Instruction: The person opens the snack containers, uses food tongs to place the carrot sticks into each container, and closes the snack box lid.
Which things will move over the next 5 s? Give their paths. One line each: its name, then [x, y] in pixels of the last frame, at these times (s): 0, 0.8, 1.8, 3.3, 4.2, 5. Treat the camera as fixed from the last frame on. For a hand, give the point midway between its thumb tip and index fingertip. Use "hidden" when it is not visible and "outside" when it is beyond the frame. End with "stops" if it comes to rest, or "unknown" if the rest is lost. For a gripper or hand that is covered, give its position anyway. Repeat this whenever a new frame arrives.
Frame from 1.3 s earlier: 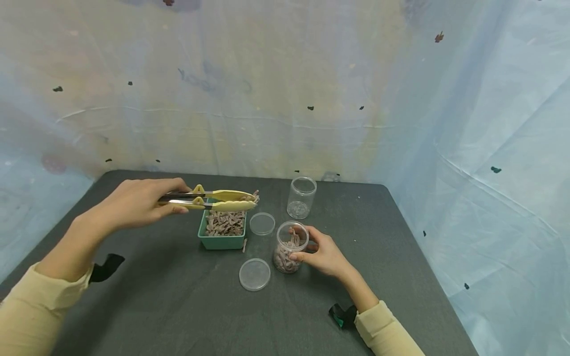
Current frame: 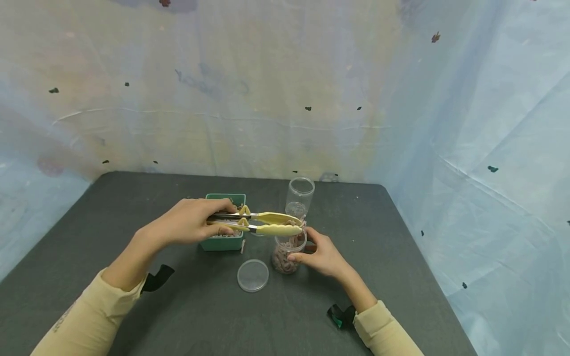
yellow-tipped metal food tongs: [252, 222] [254, 226] [191, 203] [198, 209] [199, 206] [196, 198]
left hand: [230, 227] [235, 229] [181, 206] [186, 210] [180, 210] [177, 203]

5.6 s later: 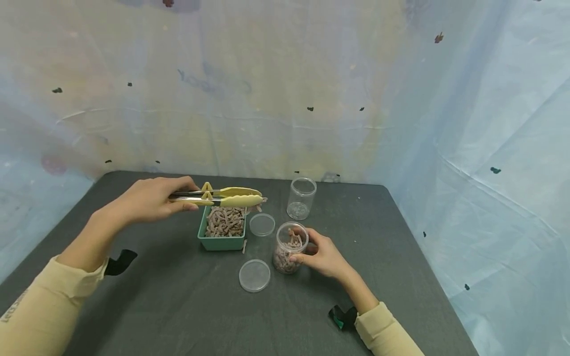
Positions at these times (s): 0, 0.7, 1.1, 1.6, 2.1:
yellow-tipped metal food tongs: [212, 197] [246, 213] [253, 222] [255, 224] [231, 209]
small bunch of brownish carrot sticks: [258, 200] [296, 217] [300, 225] hidden hidden
left hand: [194, 202] [225, 219] [234, 226] [236, 228] [212, 215]

